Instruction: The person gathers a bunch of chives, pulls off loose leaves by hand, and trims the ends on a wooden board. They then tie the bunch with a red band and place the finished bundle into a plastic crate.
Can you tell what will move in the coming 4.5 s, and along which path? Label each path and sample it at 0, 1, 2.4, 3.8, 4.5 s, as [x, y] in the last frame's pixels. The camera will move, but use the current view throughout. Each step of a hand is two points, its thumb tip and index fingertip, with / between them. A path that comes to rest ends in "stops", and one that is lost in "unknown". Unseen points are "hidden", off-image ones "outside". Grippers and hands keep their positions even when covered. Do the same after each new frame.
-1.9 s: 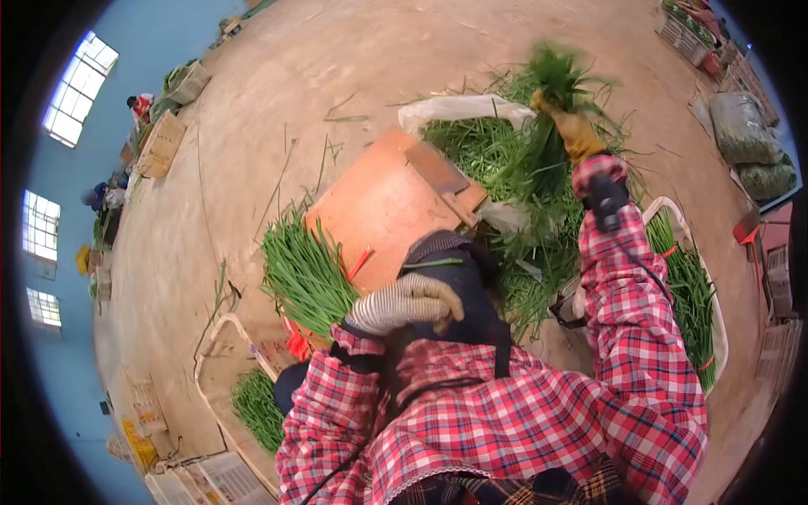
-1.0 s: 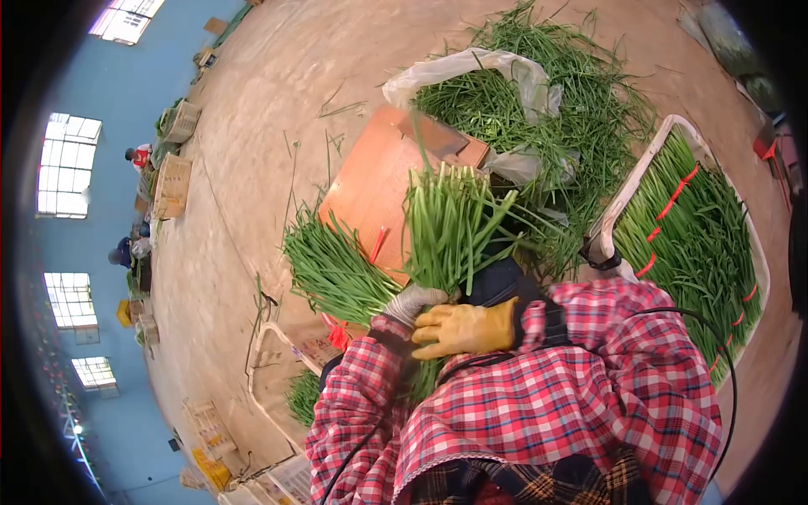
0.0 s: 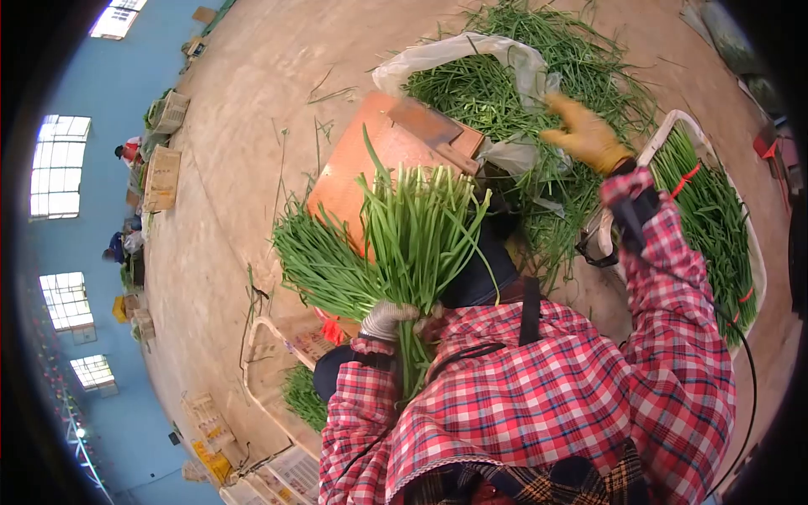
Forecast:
bunch of green chives: [417, 246] [436, 248] [415, 262] [415, 264] [460, 262]
left hand: [414, 313]/[433, 300] [443, 313]/[447, 294] [407, 329]/[432, 310] [400, 329]/[429, 304] [452, 331]/[460, 301]
right hand: [548, 127]/[548, 95] [480, 237]/[482, 225] [550, 104]/[553, 104] [517, 181]/[505, 154] [487, 229]/[474, 185]

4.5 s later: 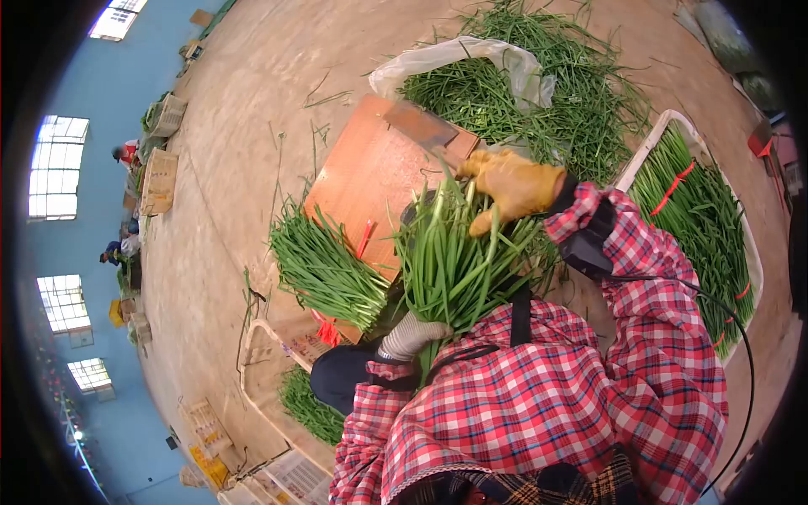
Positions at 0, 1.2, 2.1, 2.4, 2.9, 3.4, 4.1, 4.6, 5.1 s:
bunch of green chives: [454, 263] [455, 263] [472, 268] [470, 271] [474, 269] [472, 269] [455, 275] [448, 269] [448, 268]
left hand: [447, 331]/[455, 301] [453, 325]/[456, 298] [463, 329]/[460, 297] [465, 330]/[467, 301] [467, 332]/[463, 301] [468, 332]/[464, 303] [458, 336]/[456, 297] [440, 325]/[442, 293] [432, 328]/[442, 301]
right hand: [481, 229]/[468, 186] [500, 172]/[482, 127] [462, 245]/[455, 226] [473, 201]/[478, 193] [527, 171]/[503, 133] [533, 144]/[540, 150] [473, 95]/[468, 93] [501, 205]/[490, 188] [466, 207]/[464, 212]

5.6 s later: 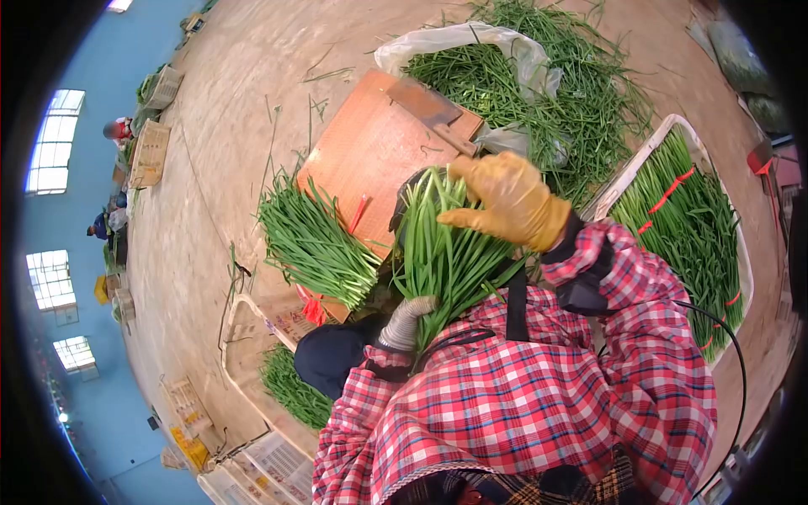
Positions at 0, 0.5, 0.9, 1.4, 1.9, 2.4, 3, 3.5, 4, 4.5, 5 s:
bunch of green chives: [448, 252] [454, 247] [446, 253] [436, 254] [456, 252] [458, 249] [467, 248] stops
left hand: [431, 304]/[449, 290] [444, 309]/[444, 275] [449, 310]/[445, 271] [423, 295]/[442, 275] [450, 303]/[448, 273] [453, 302]/[450, 277] [457, 303]/[456, 277] [460, 304]/[463, 282] [445, 291]/[448, 264] [457, 297]/[461, 281] [451, 293]/[454, 272]
right hand: [456, 199]/[457, 175] [495, 155]/[483, 136] [468, 205]/[465, 170] [467, 232]/[471, 218] [488, 193]/[506, 188] [506, 157]/[498, 148] [483, 166]/[483, 162] [467, 197]/[457, 191] [457, 188]/[453, 186] [478, 208]/[467, 201] [495, 158]/[487, 149]

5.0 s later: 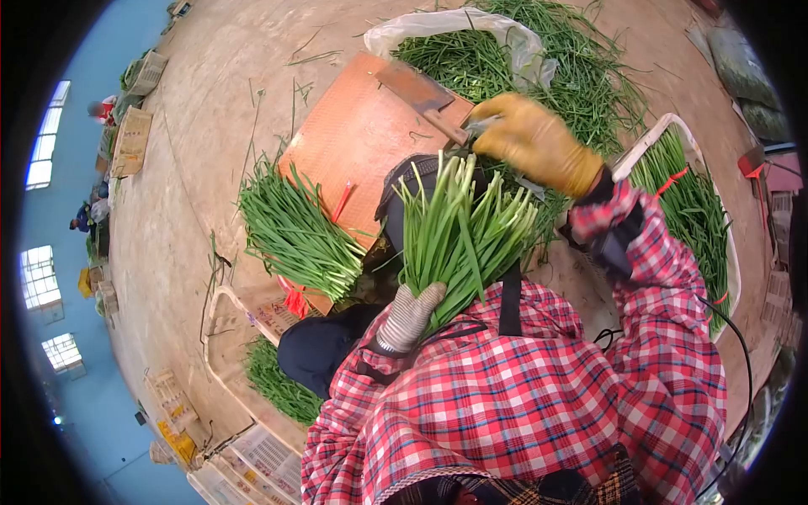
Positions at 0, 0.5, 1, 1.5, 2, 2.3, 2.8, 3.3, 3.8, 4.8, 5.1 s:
bunch of green chives: [460, 242] [457, 243] [457, 244] [459, 244] [458, 242] [440, 239] [446, 239] [452, 241] [452, 242] [430, 245] [427, 242]
left hand: [443, 287]/[445, 265] [445, 291]/[447, 271] [433, 282]/[436, 258] [440, 285]/[439, 258] [439, 285]/[439, 262] [412, 279]/[415, 263] [420, 281]/[419, 260] [429, 283]/[432, 266] [425, 280]/[426, 260] [391, 278]/[414, 271] [386, 275]/[412, 268]
right hand: [495, 147]/[486, 137] [469, 176]/[467, 173] [466, 198]/[458, 176] [518, 112]/[517, 76] [487, 169]/[478, 155] [530, 96]/[527, 113] [488, 189]/[467, 172] [491, 189]/[481, 182] [554, 104]/[547, 104] [543, 199]/[532, 192] [510, 230]/[500, 212]

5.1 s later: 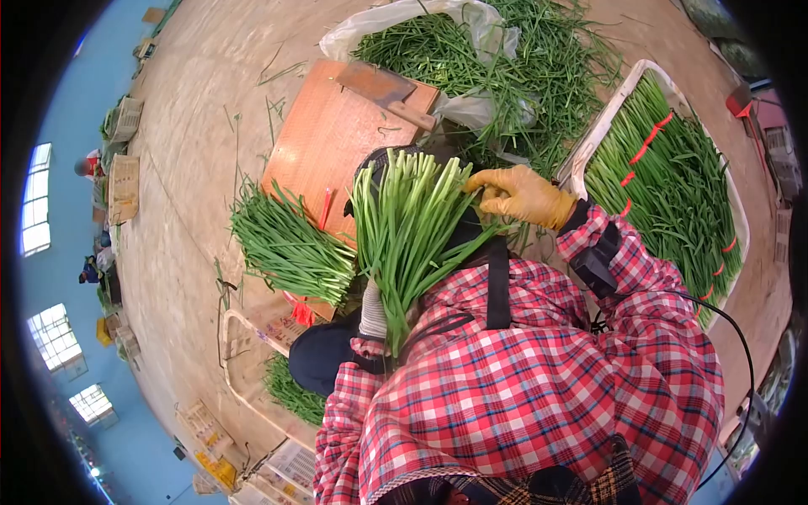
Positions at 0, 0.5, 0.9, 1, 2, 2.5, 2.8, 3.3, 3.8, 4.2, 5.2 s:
left hand: [371, 274]/[398, 264] [369, 271]/[402, 269] [389, 298]/[421, 275] [404, 303]/[422, 277] [396, 293]/[418, 277] [394, 293]/[414, 278] [398, 292]/[414, 279] [391, 294]/[414, 279] [388, 294]/[412, 283] [394, 293]/[413, 281] [395, 294]/[408, 275]
right hand: [484, 209]/[472, 192] [492, 148]/[478, 123] [447, 169]/[447, 161] [449, 152]/[449, 145] [477, 146]/[462, 125] [485, 89]/[482, 80] [442, 181]/[442, 171] [412, 191]/[416, 169] [434, 120]/[428, 100] [414, 165]/[409, 150] [458, 169]/[456, 167]

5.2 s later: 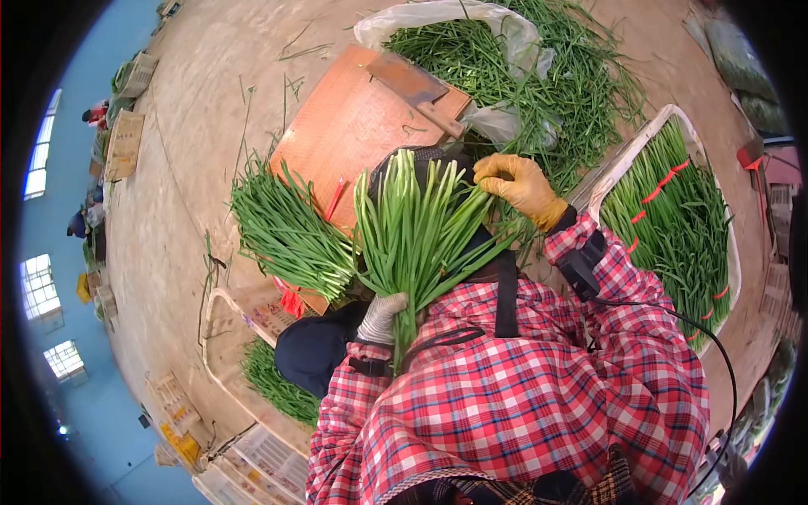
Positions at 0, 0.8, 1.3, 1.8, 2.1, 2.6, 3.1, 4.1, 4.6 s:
right hand: [486, 182]/[484, 180] [470, 161]/[464, 156] [461, 209]/[465, 196] [458, 190]/[460, 173] [510, 112]/[508, 102] [444, 149]/[442, 149] [461, 153]/[444, 135] [522, 90]/[525, 70] [455, 180]/[457, 180]

